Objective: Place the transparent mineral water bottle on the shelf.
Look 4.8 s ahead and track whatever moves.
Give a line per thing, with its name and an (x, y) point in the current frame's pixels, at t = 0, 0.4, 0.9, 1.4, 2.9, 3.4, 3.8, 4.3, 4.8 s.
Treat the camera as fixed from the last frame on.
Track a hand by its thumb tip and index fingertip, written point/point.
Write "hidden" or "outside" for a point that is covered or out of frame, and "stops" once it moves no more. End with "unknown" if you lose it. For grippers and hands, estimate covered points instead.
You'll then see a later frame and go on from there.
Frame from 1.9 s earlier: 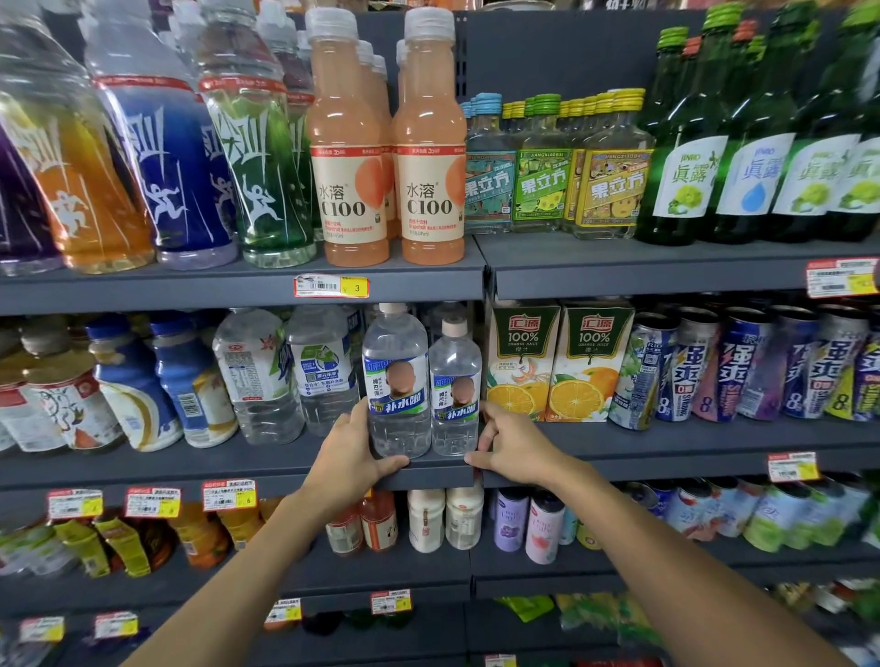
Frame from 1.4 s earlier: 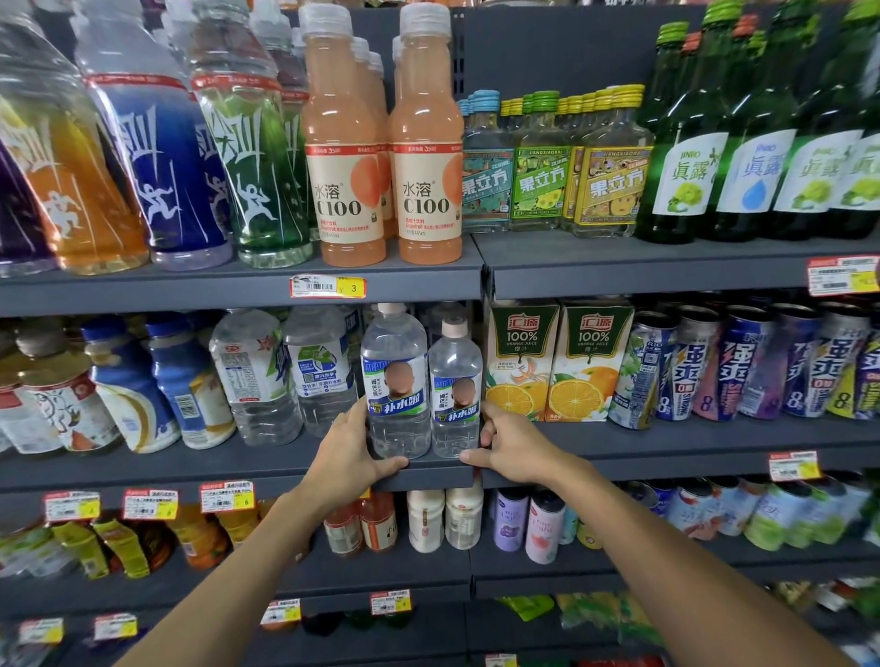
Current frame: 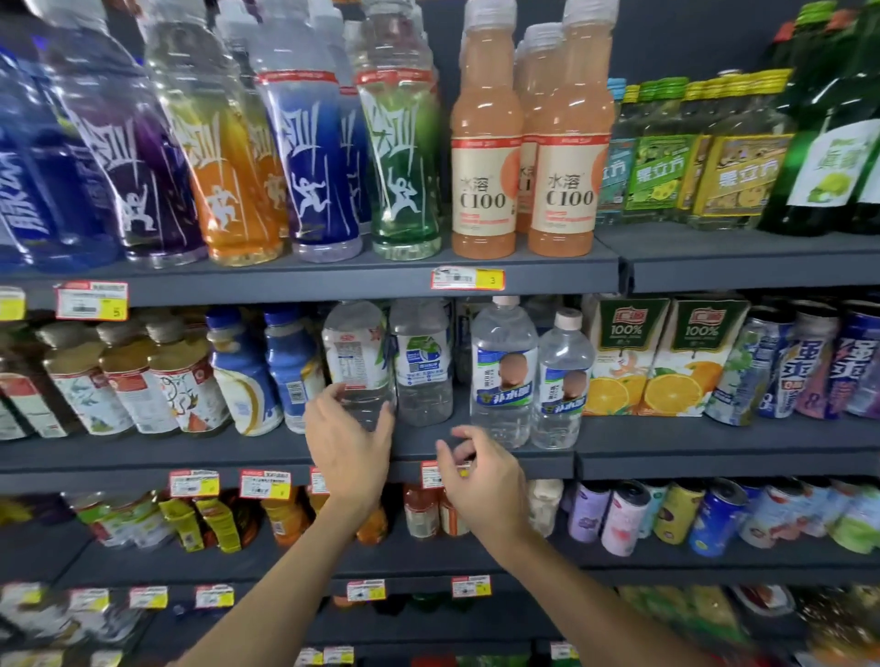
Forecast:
clear water bottle with green and white label: (359, 362) (360, 361) (362, 361) (350, 370) (349, 378) (353, 379) (358, 379) (368, 378) (374, 380)
clear water bottle with blue coconut label: (422, 359) (421, 357) (426, 363) (429, 365) (402, 370) (413, 371) (422, 379) (431, 379) (434, 379)
left hand: (388, 403)/(345, 390) (386, 413)/(328, 388) (393, 405)/(330, 386) (379, 423)/(325, 386) (350, 433)/(330, 396) (352, 435)/(327, 390) (359, 438)/(342, 389) (381, 445)/(363, 398) (383, 457)/(363, 392)
right hand: (440, 444)/(454, 433) (399, 388)/(464, 374) (402, 392)/(457, 392) (404, 401)/(464, 389) (394, 405)/(417, 417) (380, 419)/(431, 401) (391, 441)/(468, 412) (402, 442)/(463, 432) (410, 441)/(470, 431)

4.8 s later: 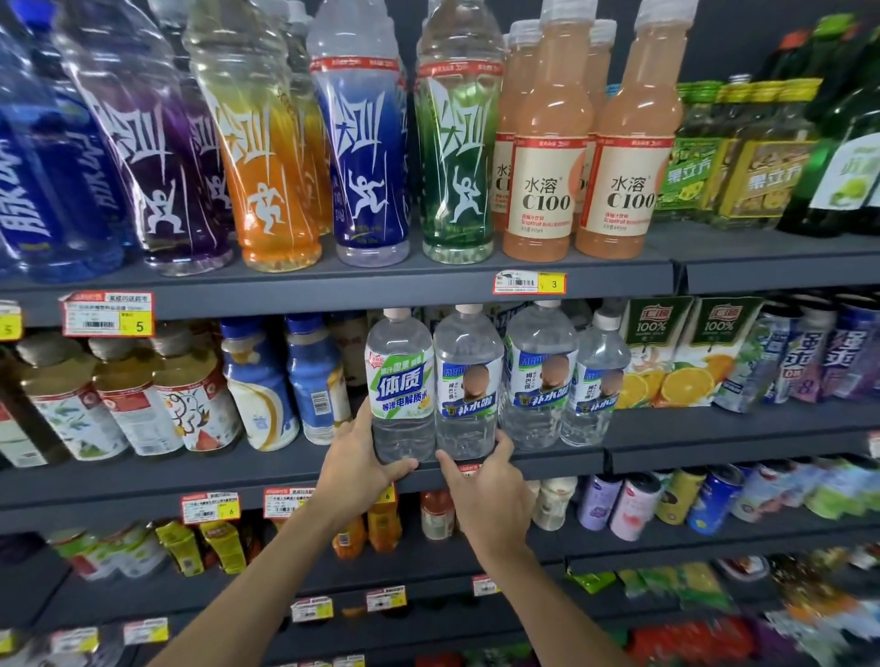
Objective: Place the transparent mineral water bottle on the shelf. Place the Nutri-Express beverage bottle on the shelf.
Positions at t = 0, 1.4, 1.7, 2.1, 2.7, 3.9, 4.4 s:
left hand: (418, 465)/(391, 398) (438, 442)/(383, 393) (436, 442)/(385, 397) (432, 444)/(382, 399) (434, 445)/(385, 397) (273, 430)/(247, 440) (279, 416)/(252, 424)
right hand: (446, 447)/(502, 432) (454, 452)/(509, 426) (445, 443)/(509, 432) (445, 440)/(508, 430) (445, 444)/(505, 433) (298, 422)/(341, 413) (309, 445)/(348, 432)

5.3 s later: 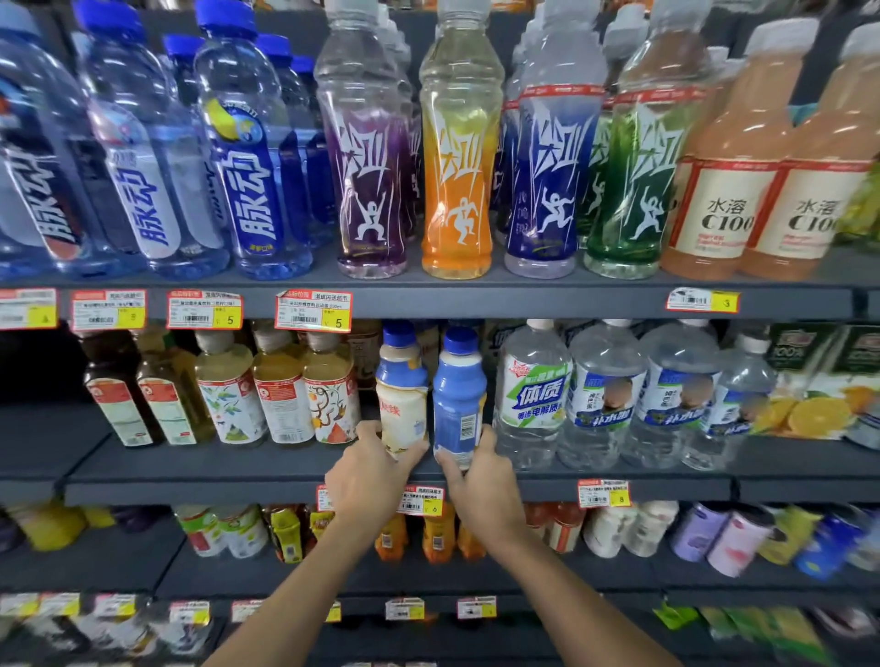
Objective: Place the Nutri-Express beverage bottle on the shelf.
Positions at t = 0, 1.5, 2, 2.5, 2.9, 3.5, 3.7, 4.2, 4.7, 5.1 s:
blue-capped Nutri-Express bottle: (401, 391) (403, 391) (404, 391) (404, 391) (407, 391) (414, 395) stops
left hand: (421, 433)/(380, 427) (417, 450)/(384, 414) (417, 451)/(384, 415) (418, 449)/(383, 415) (421, 450)/(394, 418) (429, 460)/(400, 418) (430, 460)/(398, 417) (426, 469)/(396, 420) stops
right hand: (442, 446)/(479, 426) (431, 450)/(474, 455) (439, 451)/(484, 440) (435, 449)/(478, 446) (442, 455)/(477, 450) (453, 459)/(490, 454) (454, 458)/(484, 456) (457, 461)/(492, 443) (460, 462)/(494, 444) (457, 464)/(488, 455)

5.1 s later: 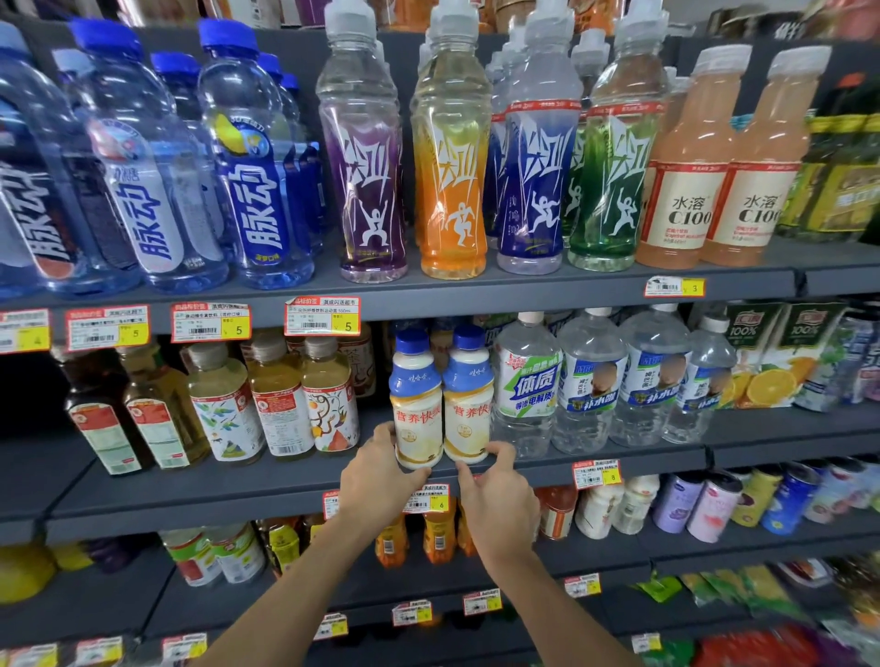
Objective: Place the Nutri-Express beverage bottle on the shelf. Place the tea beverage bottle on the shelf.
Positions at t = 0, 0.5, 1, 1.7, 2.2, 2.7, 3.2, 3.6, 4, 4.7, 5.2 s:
Tea Pi bottle with orange and brown artwork: (330, 396) (330, 396) (329, 398) (351, 413) (353, 411) (345, 410) (341, 409) (333, 411) (338, 411) (340, 411) (351, 411)
Tea Pi bottle with green and yellow artwork: (280, 396) (280, 396) (280, 398) (284, 398) (287, 400) (278, 417) (282, 415) (276, 418) (282, 417) (289, 416) (293, 417)
left hand: (430, 465)/(396, 423) (375, 455)/(358, 432) (292, 449)/(263, 437) (303, 442)/(254, 436) (313, 440)/(270, 445) (287, 476)/(258, 439) (308, 457)/(260, 442) (299, 464)/(259, 432) (288, 465)/(272, 424) (302, 469)/(277, 430) (308, 470)/(281, 430)
right hand: (461, 458)/(489, 447) (409, 463)/(417, 468) (323, 449)/(365, 408) (328, 456)/(373, 423) (334, 456)/(382, 416) (322, 461)/(364, 422) (316, 457)/(360, 426) (326, 462)/(344, 422) (335, 458)/(369, 419) (319, 463)/(370, 456) (335, 466)/(382, 454)

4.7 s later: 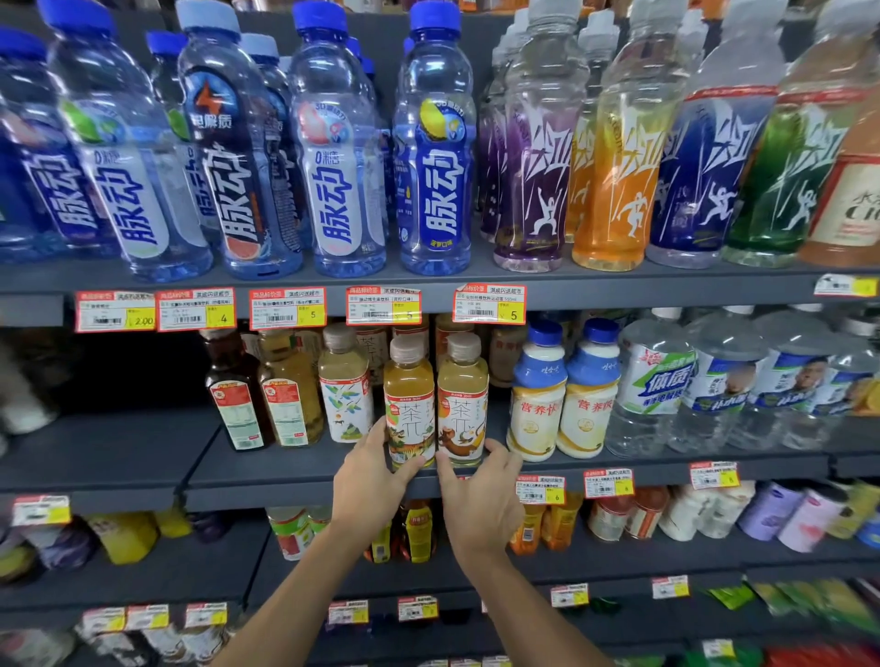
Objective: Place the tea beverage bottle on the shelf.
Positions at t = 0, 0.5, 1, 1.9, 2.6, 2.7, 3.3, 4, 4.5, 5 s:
Tea Pi bottle with orange and brown artwork: (462, 399) (473, 400) stops
pale Tea Pi bottle with leaf and bird label: (345, 385) (345, 385) (345, 385) (345, 385) (345, 385) (345, 385) (347, 386) (351, 394) (346, 403) (343, 406)
left hand: (424, 454)/(395, 415) (430, 455)/(400, 415) (434, 458)/(402, 426) (436, 456)/(401, 424) (357, 434)/(345, 422) (318, 438)/(307, 431) (246, 463)/(239, 449) (360, 435)/(336, 412) (356, 438)/(328, 414) (321, 449)/(321, 430)
right hand: (441, 449)/(487, 445) (458, 453)/(497, 443) (464, 456)/(503, 446) (465, 454)/(502, 444) (430, 466)/(439, 488) (395, 465)/(403, 487) (328, 427)/(366, 429) (358, 471)/(370, 452) (333, 472)/(373, 435) (329, 453)/(369, 444)

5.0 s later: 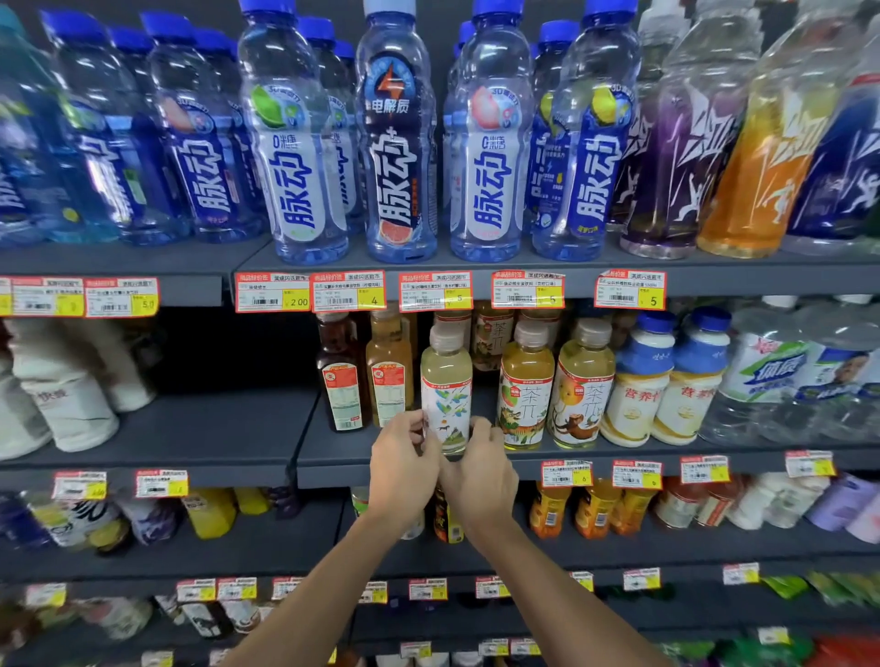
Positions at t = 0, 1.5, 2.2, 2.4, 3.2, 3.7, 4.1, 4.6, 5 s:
pale Tea Pi bottle with leaf and bird label: (447, 389) (465, 389) stops
square yellow tea bottle with green neck band: (390, 369) (389, 370) (403, 379) (403, 376) (408, 382) stops
left hand: (429, 430)/(426, 413) (418, 412)/(373, 421) (425, 430)/(378, 410) (436, 418)/(382, 415) (420, 442)/(393, 397) (416, 452)/(396, 404) (413, 453)/(396, 408) (413, 455)/(399, 409) (368, 430)/(349, 414)
right hand: (435, 435)/(469, 427) (451, 444)/(491, 440) (454, 441)/(493, 434) (451, 443)/(494, 436) stops

